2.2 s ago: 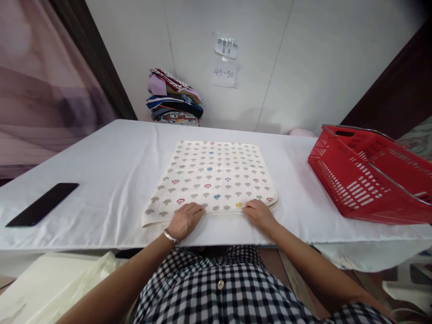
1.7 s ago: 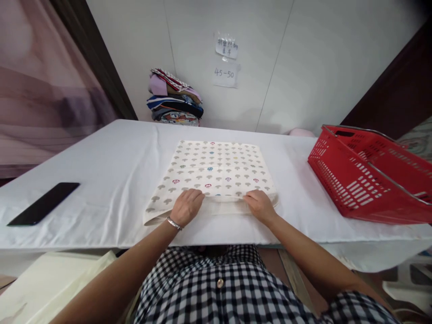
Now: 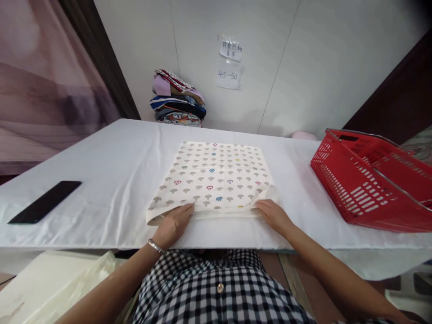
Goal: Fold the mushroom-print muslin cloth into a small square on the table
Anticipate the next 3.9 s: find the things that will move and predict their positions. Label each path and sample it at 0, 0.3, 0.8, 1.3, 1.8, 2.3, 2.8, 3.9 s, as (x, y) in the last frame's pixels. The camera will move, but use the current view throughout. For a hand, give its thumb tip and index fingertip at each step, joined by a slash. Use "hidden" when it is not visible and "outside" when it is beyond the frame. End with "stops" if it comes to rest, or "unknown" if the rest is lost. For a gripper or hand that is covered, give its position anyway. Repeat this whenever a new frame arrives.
left hand: (190, 216)/(195, 208) (189, 223)/(194, 216) (185, 224)/(196, 213) (209, 203)/(209, 202) (207, 194)/(207, 196) (210, 186)/(209, 189) (206, 179)/(205, 181) (199, 154)/(196, 149)
right hand: (260, 208)/(254, 206) (261, 216)/(254, 213) (269, 221)/(261, 213) (238, 201)/(238, 204) (239, 197)/(237, 197) (240, 186)/(237, 189) (239, 182)/(236, 183) (228, 157)/(228, 153)

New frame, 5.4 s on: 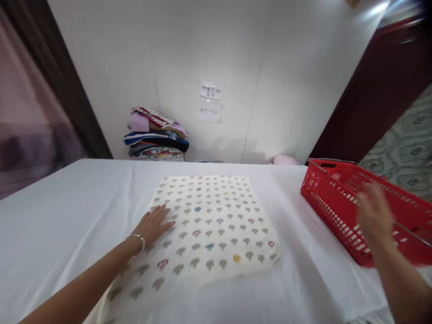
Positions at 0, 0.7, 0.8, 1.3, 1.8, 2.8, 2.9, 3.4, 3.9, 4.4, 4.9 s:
mushroom-print muslin cloth: (204, 221) (208, 229) (207, 228) (209, 227) (208, 228) (214, 233) (214, 234) (215, 234) (214, 231) (213, 235) (212, 236)
left hand: (170, 223)/(170, 210) (177, 298)/(183, 288) (179, 293)/(185, 287) (188, 289)/(191, 281) (187, 290)/(189, 290) outside/(106, 319) outside/(108, 319) (103, 320)/(110, 319) (101, 323)/(110, 312) outside/(101, 317) outside
right hand: (355, 197)/(362, 184) (229, 283)/(220, 283) (225, 282)/(218, 283) (219, 276)/(213, 279) (218, 285)/(212, 286) (203, 300)/(194, 299) (186, 307)/(177, 307) (123, 321)/(117, 322) (117, 316)/(112, 320) outside outside

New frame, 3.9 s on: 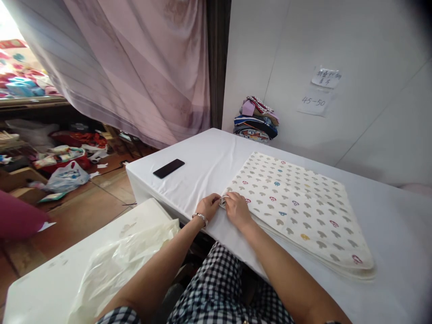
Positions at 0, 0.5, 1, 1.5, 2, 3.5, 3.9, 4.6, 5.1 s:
left hand: (219, 200)/(222, 200) (218, 199)/(220, 198) (218, 208)/(221, 203) (217, 207)/(219, 204) (220, 208)/(224, 205) (236, 181)/(234, 186) (236, 180)/(234, 185) (221, 211)/(225, 204) (231, 210)/(235, 209)
right hand: (226, 202)/(223, 203) (225, 204)/(220, 204) (223, 205)/(219, 204) (225, 207)/(221, 199) (229, 209)/(225, 205) (222, 207)/(221, 209) (221, 209)/(220, 210) (250, 215)/(243, 213) (265, 225)/(260, 225)

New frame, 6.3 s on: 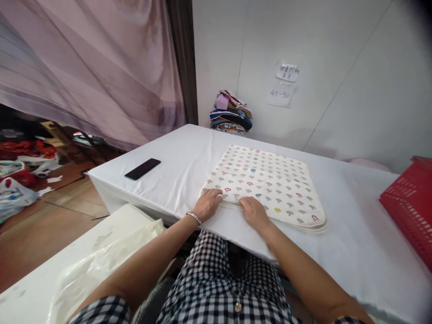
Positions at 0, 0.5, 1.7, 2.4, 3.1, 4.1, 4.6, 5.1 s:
mushroom-print muslin cloth: (264, 179) (263, 180) (263, 179) (263, 180) (263, 179) (255, 176) stops
left hand: (220, 200)/(221, 203) (226, 201)/(224, 205) (223, 203)/(227, 200) (221, 205)/(225, 204) (219, 201)/(223, 201) (232, 203)/(237, 203) stops
right hand: (244, 204)/(239, 204) (244, 205)/(239, 204) (241, 205)/(237, 205) (238, 208)/(235, 208) (238, 209)/(235, 210) (340, 239)/(331, 232) (323, 222)/(320, 225) (326, 223)/(324, 227)

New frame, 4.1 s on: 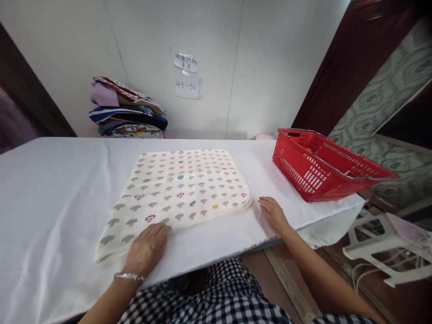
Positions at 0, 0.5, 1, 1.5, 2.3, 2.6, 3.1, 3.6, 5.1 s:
left hand: (162, 234)/(170, 229) (163, 233)/(169, 229) (164, 233)/(170, 229) (164, 233)/(170, 229) (164, 234)/(169, 229) (164, 234)/(169, 229) (165, 234)/(170, 228) (164, 234)/(169, 229) (186, 219)/(186, 207)
right hand: (262, 206)/(257, 203) (250, 198)/(250, 201) (252, 198)/(252, 201) (249, 198)/(252, 200) (250, 190)/(252, 196) (249, 199)/(253, 203) (250, 199)/(252, 200) (250, 197)/(252, 201) (220, 209)/(217, 196)

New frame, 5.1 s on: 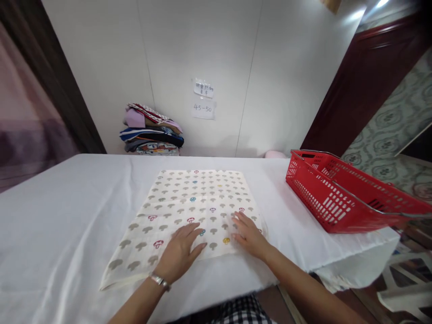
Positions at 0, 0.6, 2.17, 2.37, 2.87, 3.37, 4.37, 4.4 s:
right hand: (235, 235)/(232, 220) (218, 208)/(220, 195) (220, 183)/(223, 178) (208, 182)/(209, 176) (216, 177)/(217, 173) (223, 189)/(224, 183) (239, 258)/(232, 241) (240, 262)/(232, 244)

